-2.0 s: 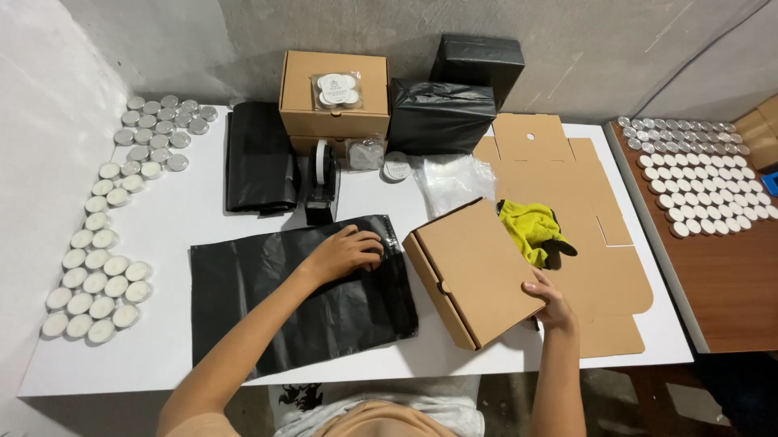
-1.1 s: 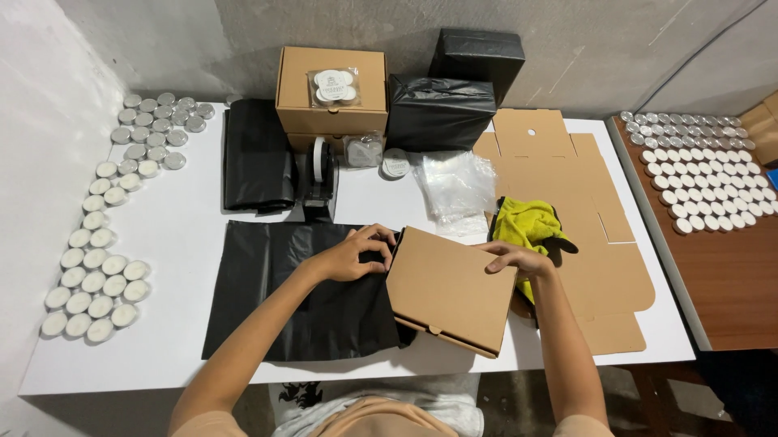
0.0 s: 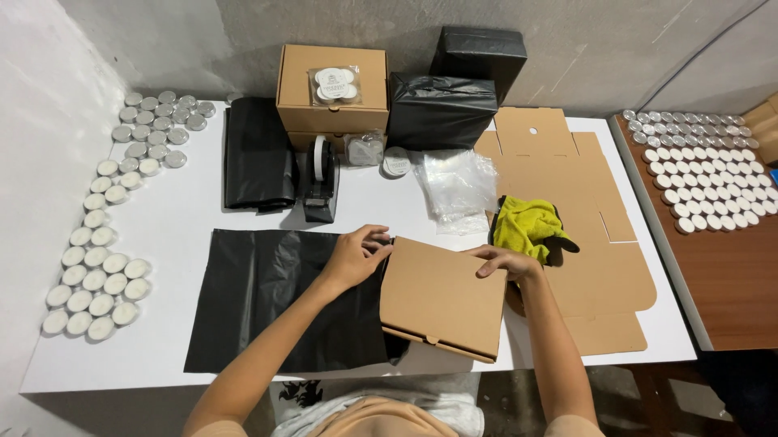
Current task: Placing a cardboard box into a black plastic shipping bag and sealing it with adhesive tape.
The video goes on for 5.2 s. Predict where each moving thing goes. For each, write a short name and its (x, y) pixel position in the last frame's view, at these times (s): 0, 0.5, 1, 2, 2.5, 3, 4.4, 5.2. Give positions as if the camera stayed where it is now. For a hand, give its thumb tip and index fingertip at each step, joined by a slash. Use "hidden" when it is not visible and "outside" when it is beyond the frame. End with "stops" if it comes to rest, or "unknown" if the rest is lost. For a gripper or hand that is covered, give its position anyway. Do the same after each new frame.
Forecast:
brown cardboard box: (442, 296) (442, 298) (442, 297) (444, 295) (438, 295) (439, 278) (444, 298) (438, 227)
black plastic shipping bag: (292, 302) (294, 305) (297, 300) (316, 284) (314, 289) (324, 286) (332, 319) (348, 287)
left hand: (391, 249)/(386, 229) (370, 245)/(385, 239) (384, 243)/(382, 241) (406, 271)/(410, 236) (393, 271)/(397, 212) (397, 255)/(410, 186) (402, 264)/(392, 231) (385, 226)/(393, 179)
right hand: (480, 275)/(446, 262) (482, 274)/(447, 262) (485, 277)/(447, 262) (479, 276)/(440, 250) (473, 273)/(438, 241) (475, 257)/(440, 227) (479, 269)/(437, 245) (536, 186)/(490, 170)

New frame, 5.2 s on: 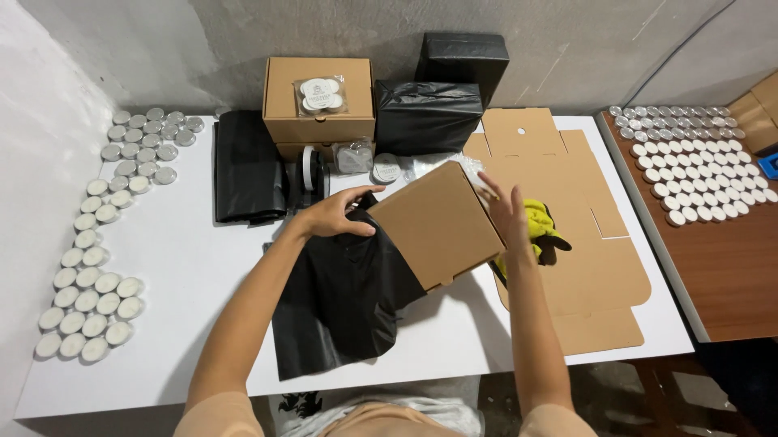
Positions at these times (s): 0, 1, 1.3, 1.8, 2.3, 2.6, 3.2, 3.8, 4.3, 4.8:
brown cardboard box: (428, 231) (412, 198) (421, 196) (426, 196) (427, 199) (421, 198) (423, 199) (397, 188) (394, 191) (409, 200)
black plastic shipping bag: (340, 295) (376, 310) (380, 302) (385, 284) (394, 285) (381, 284) (390, 282) (393, 266) (400, 266) (400, 250)
left hand: (374, 232)/(381, 185) (376, 232)/(356, 160) (387, 243)/(362, 178) (391, 231)/(369, 162) (381, 259)/(373, 205) (386, 231)/(368, 185) (391, 237)/(368, 186) (371, 218)/(354, 169) (369, 219)/(349, 170) (385, 220)/(351, 163)
right hand: (522, 186)/(477, 171) (434, 224)/(459, 176) (444, 214)/(471, 166) (448, 228)/(470, 176) (445, 221)/(478, 179) (449, 232)/(456, 193) (447, 226)/(466, 169) (427, 237)/(459, 188) (426, 222)/(458, 168) (436, 226)/(471, 174)

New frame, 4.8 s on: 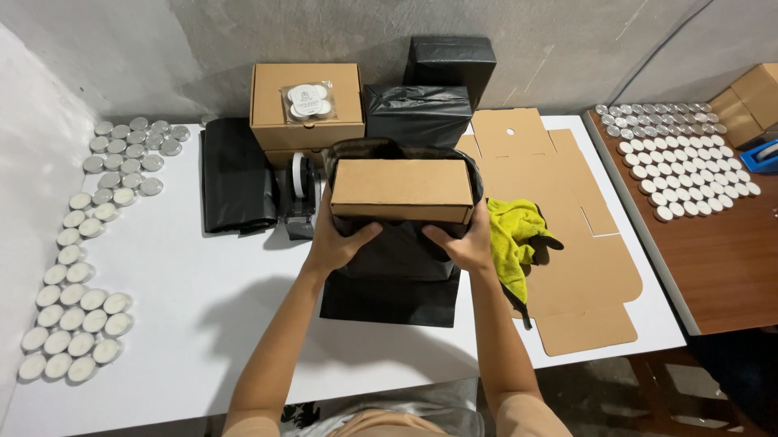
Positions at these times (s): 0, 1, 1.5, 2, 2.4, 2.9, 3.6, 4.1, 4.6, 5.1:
black plastic shipping bag: (394, 255) (399, 238) (408, 225) (404, 224) (396, 223) (400, 221) (401, 240) (398, 240) (398, 243) (403, 262)
left hand: (378, 225)/(342, 169) (385, 244)/(352, 179) (381, 274)/(349, 188) (373, 262)/(346, 206) (372, 257)/(340, 203) (369, 260)/(340, 208) (323, 202)/(315, 210) (311, 181)/(303, 191) (351, 236)/(344, 229) (347, 260)/(335, 262)
right hand: (430, 230)/(462, 176) (430, 252)/(449, 195) (433, 264)/(448, 219) (427, 253)/(440, 219) (420, 252)/(432, 214) (431, 252)/(445, 213) (516, 195)/(511, 196) (498, 184)/(513, 187) (452, 238)/(464, 198) (460, 236)/(460, 231)

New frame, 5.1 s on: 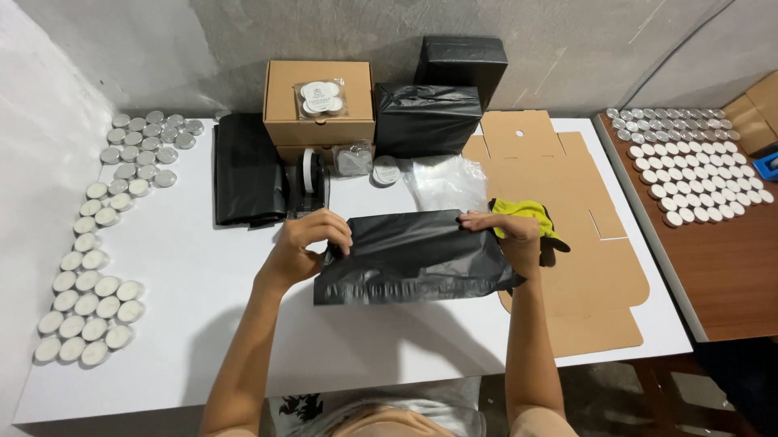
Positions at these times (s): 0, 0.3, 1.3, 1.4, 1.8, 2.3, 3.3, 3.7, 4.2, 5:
black plastic shipping bag: (411, 257) (412, 267) (400, 254) (400, 253) (399, 248) (401, 263) (401, 290) (399, 284) stops
left hand: (357, 253)/(345, 255) (359, 269)/(357, 274) (330, 268)/(324, 218) (331, 262)/(325, 221) (329, 243)/(343, 227) (334, 254)/(337, 231) (319, 248)/(336, 239) (341, 240)/(326, 231) (352, 231)/(340, 227) (330, 194)/(343, 218)
right hand: (468, 234)/(469, 229) (472, 245)/(468, 238) (472, 276)/(486, 250) (467, 270)/(470, 263) (471, 258)/(466, 238) (466, 236)/(467, 214) (453, 232)/(448, 233) (447, 233)/(440, 232) (449, 226)/(445, 226) (443, 234)/(440, 240)

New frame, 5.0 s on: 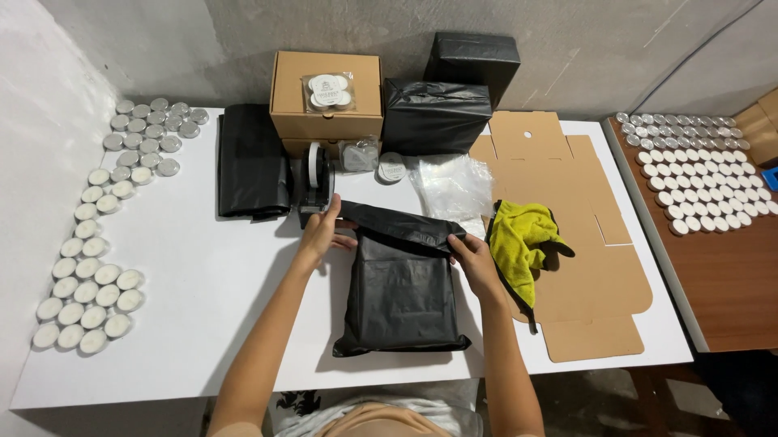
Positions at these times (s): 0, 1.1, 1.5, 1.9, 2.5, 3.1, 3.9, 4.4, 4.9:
left hand: (336, 192)/(348, 217) (360, 253)/(352, 268) (356, 252)/(352, 263) (352, 238)/(351, 243) (349, 253)/(346, 238) (310, 246)/(307, 244) (301, 223)/(290, 205) (305, 223)/(293, 204) (303, 223)/(288, 194)
right hand: (448, 237)/(445, 243) (447, 242)/(443, 246) (439, 247)/(435, 255) (446, 244)/(446, 246) (426, 257)/(435, 240) (413, 243)/(425, 227) (304, 202)/(316, 210) (309, 202)/(321, 202) (302, 209)/(312, 216)

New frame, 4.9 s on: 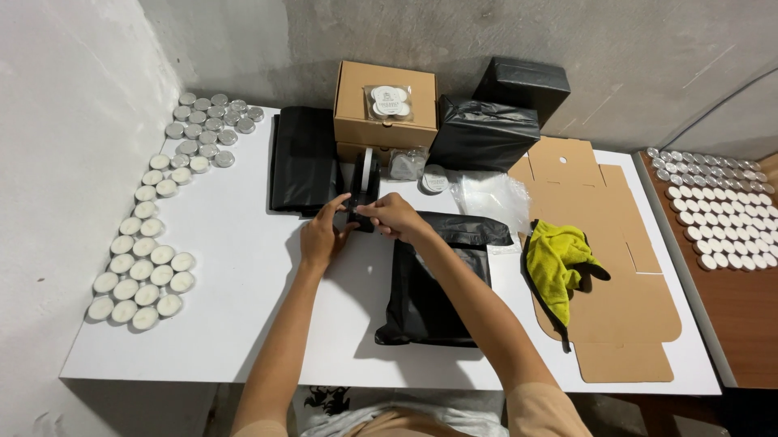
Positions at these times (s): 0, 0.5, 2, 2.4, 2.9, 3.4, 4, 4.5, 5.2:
black plastic shipping bag: (438, 282) (438, 282) (438, 282) (438, 282) (443, 281) (448, 283) (450, 286) stops
strip of clear adhesive tape: hidden (359, 216) (354, 237) (425, 230) (457, 235) (454, 247) (474, 261) (483, 245) (462, 254)
left hand: (358, 224)/(347, 195) (351, 225)/(358, 213) (346, 222)/(359, 216) (381, 227)/(378, 224) (406, 233)/(403, 236) (405, 235)/(400, 247) (449, 267)/(450, 255) (451, 258)/(455, 245) (449, 258)/(450, 253)
right hand: (360, 211)/(366, 218) (358, 224)/(363, 240) (352, 255)/(357, 257) (467, 240)/(465, 227) (513, 229)/(531, 213) (511, 252)/(553, 219) (505, 265)/(545, 240) (514, 238)/(519, 234) (470, 256)/(491, 232)

